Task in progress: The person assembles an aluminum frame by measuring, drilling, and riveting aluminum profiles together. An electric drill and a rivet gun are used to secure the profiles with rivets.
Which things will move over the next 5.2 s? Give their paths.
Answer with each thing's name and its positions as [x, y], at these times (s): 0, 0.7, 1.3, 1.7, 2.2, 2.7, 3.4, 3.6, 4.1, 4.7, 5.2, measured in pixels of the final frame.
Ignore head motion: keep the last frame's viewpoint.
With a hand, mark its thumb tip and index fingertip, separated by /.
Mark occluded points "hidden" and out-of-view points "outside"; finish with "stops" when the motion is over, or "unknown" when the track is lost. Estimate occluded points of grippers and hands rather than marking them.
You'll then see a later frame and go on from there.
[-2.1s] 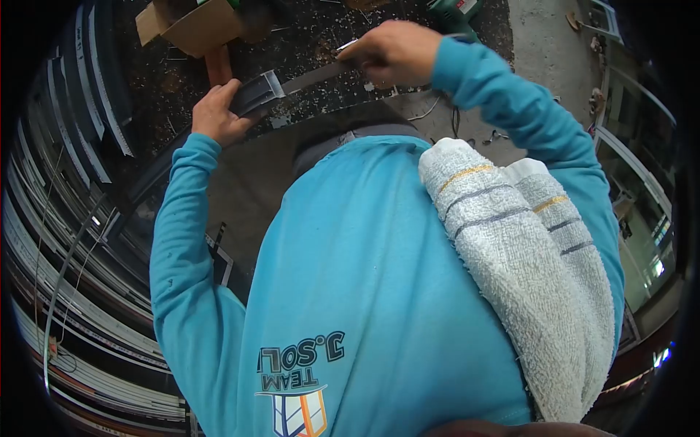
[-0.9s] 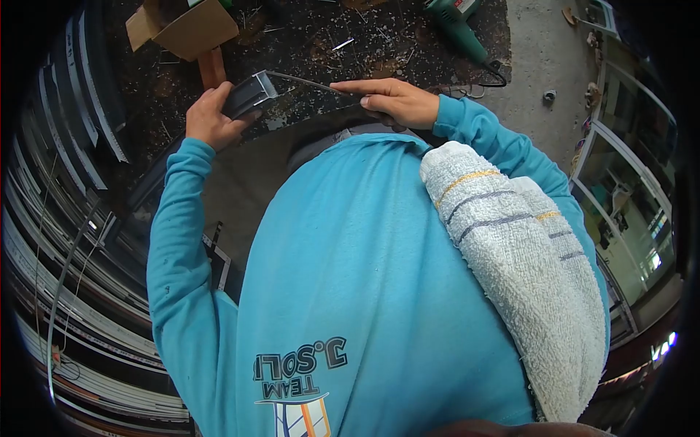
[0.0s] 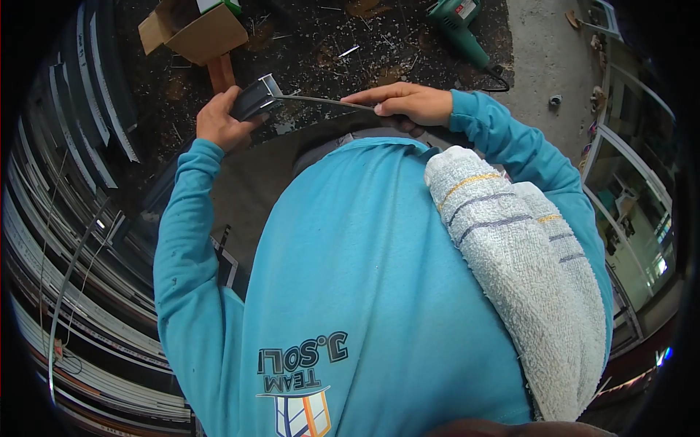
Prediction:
dark gray aluminum profile: [254, 98] [253, 100] [253, 98] [233, 78] [177, 104] [308, 76] [424, 91] [424, 73] [444, 54] [398, 56] [410, 61]
flat file with blue handle: [334, 102] [309, 58] [328, 64] outside outside stops
green electric drill: [459, 24] [459, 24] [459, 24] [459, 24] [459, 24] [459, 24] [497, 27] [491, 23] [594, 73] [584, 136] [484, 197]
left hand: [259, 117]/[242, 100] [258, 117]/[242, 97] [258, 115]/[240, 95] [231, 91]/[213, 75] [62, 146]/[81, 116] [261, 95]/[276, 90] [371, 89]/[373, 53] [359, 83]/[366, 48] [374, 76]/[380, 40] [318, 95]/[313, 50] [295, 107]/[286, 59]
right hand: [381, 103]/[344, 89] [329, 48]/[303, 40] [373, 52]/[343, 46] [358, 24]/outside [349, 96]/[297, 65] [420, 90]/[390, 58] [416, 30]/outside [429, 25]/outside [556, 53]/[562, 42] [528, 120]/[530, 74] [412, 179]/[435, 107]

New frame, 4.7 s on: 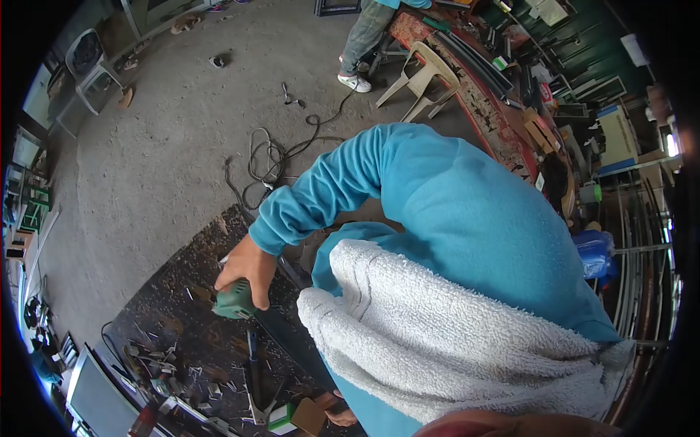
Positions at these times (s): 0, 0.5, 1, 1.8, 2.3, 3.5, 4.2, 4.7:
dark gray aluminum profile: [282, 336] [280, 325] [305, 359] [311, 369] stops
green electric drill: [234, 300] [316, 364] [355, 370] [335, 376] [327, 354] [336, 389] [346, 386] [346, 390]
left hand: [329, 361]/[302, 371] [341, 368]/[313, 381] [361, 376]/[345, 404] [352, 412]/[350, 419] [230, 404]/[222, 405] [351, 396]/[342, 411] [353, 396]/[357, 397] [351, 393]/[352, 394]
right hand: [267, 308]/[228, 293] [355, 374]/[308, 359] [390, 377]/[339, 384] [367, 390]/[322, 399] [364, 370]/[309, 380] [357, 410]/[325, 417] [363, 408]/[333, 410] [363, 410]/[334, 415]

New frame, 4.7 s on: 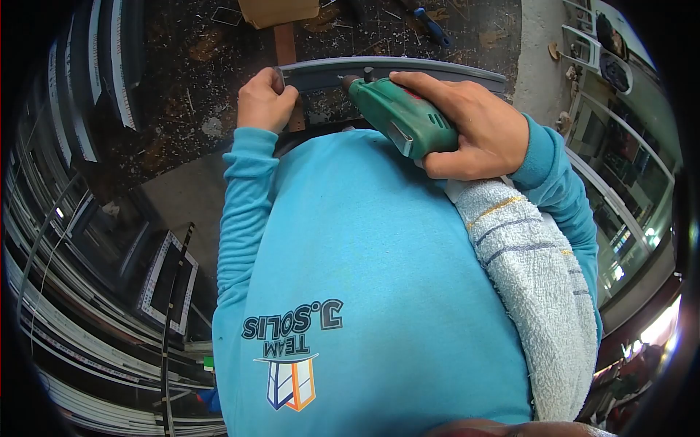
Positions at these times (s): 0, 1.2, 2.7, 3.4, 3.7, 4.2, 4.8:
dark gray aluminum profile: [385, 72] [331, 66] [381, 70] stops
green electric drill: [400, 117] [350, 101] [481, 162] [459, 151] [453, 148] [446, 148] [447, 152]
small metal bracket: [279, 80] [285, 79] [238, 101] [386, 106] stops
left hand: [288, 88]/[276, 86] [291, 81]/[281, 79] [254, 103]/[248, 97] [386, 108]/[389, 102] stops
right hand: [432, 156]/[405, 79] [388, 133]/[345, 57] [503, 198]/[490, 133] [478, 176]/[462, 126] [471, 174]/[457, 123] [469, 170]/[443, 118] [471, 170]/[442, 123]

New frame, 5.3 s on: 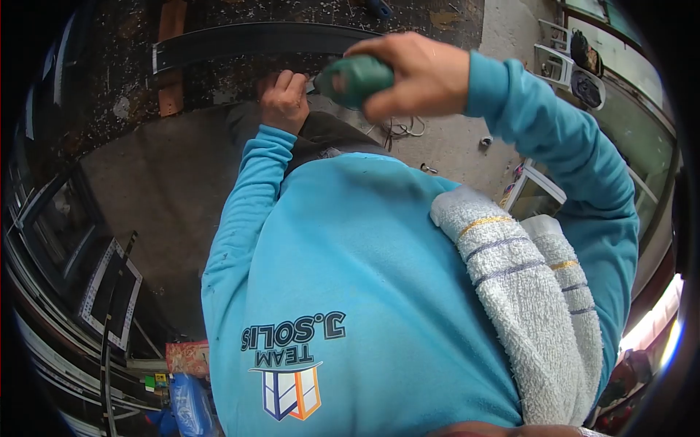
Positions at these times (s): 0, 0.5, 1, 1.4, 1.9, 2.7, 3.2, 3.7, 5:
green electric drill: [354, 81] [467, 25] outside stops
hand rivet gun: hidden outside outside outside hidden [538, 97] [530, 126] [522, 131] [419, 125]
small silver rivet: hidden hidden hidden hidden hidden outside [554, 87] [538, 92] hidden
left hand: [304, 86]/[302, 83] [306, 79]/[288, 65] outside outside outside outside [557, 60]/[558, 69] [536, 63]/[541, 69] [370, 111]/[364, 112]
right hand: [375, 113]/[353, 62] [465, 63]/[477, 4] outside outside unknown

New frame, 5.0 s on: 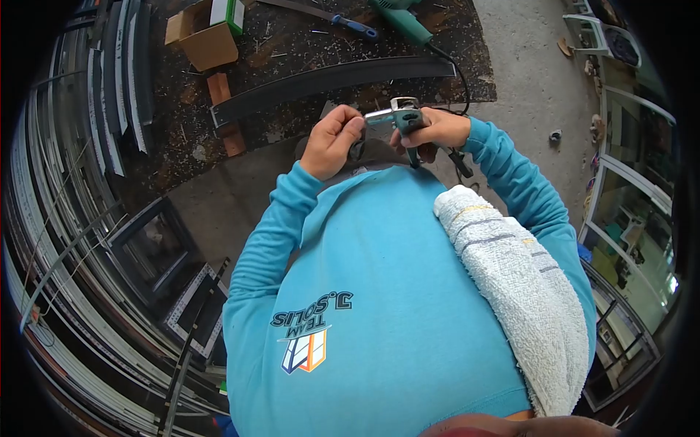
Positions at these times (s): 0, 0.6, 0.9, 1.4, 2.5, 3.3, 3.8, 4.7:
dark gray aluminum profile: [334, 79] [334, 79] [334, 79] [336, 77] [355, 75] [359, 68] [365, 68] [365, 69]
small metal bracket: [327, 109] [229, 133] [210, 117] [212, 113] [227, 106] [230, 103] stops
hand rivet gun: [407, 122] [308, 107] [263, 117] [261, 117] [237, 111] [245, 111] [242, 108] [256, 111]
left hand: [361, 123]/[361, 125] [227, 135]/[223, 143] [207, 124]/[203, 129] [205, 117]/[203, 122] [224, 115]/[218, 110] [226, 111]/[220, 108] stops
right hand: [409, 147]/[396, 142] [306, 134]/[306, 115] [266, 136]/[267, 120] [265, 136]/[267, 122] [238, 131]/[243, 117] [245, 135]/[255, 121] [242, 137]/[257, 124] [259, 141]/[271, 129]

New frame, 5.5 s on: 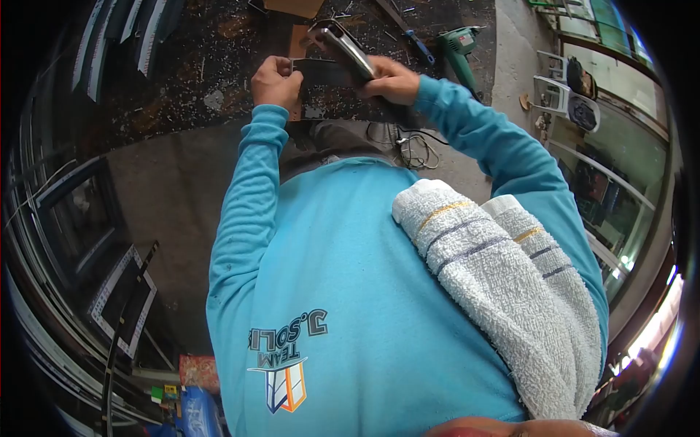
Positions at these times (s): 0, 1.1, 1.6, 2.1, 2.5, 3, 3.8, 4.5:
dark gray aluminum profile: [339, 74] [369, 85] [381, 83] [386, 85] [373, 82] [386, 85] stops
green electric drill: [458, 49] [458, 44] [536, 118] [363, 95] [351, 74] [351, 72] [493, 50] [477, 37]
small metal bracket: [295, 67] [294, 70] [290, 70] [289, 72] [290, 71] [291, 71] [296, 47] hidden
hand rivet gun: [350, 55] hidden hidden hidden hidden hidden outside [404, 3]
left hand: [296, 72]/[287, 65] [292, 82]/[298, 54] [289, 85]/[297, 50] [293, 84]/[299, 53] [296, 83]/[298, 54] [294, 84]/[299, 53] [307, 45]/[304, 19] outside
right hand: [362, 90]/[349, 77] [448, 56]/[476, 41] [537, 147]/[524, 108] [399, 135]/[378, 82] [384, 106]/[359, 54] [383, 102]/[360, 49] [496, 74]/[495, 29] [431, 17]/[432, 5]

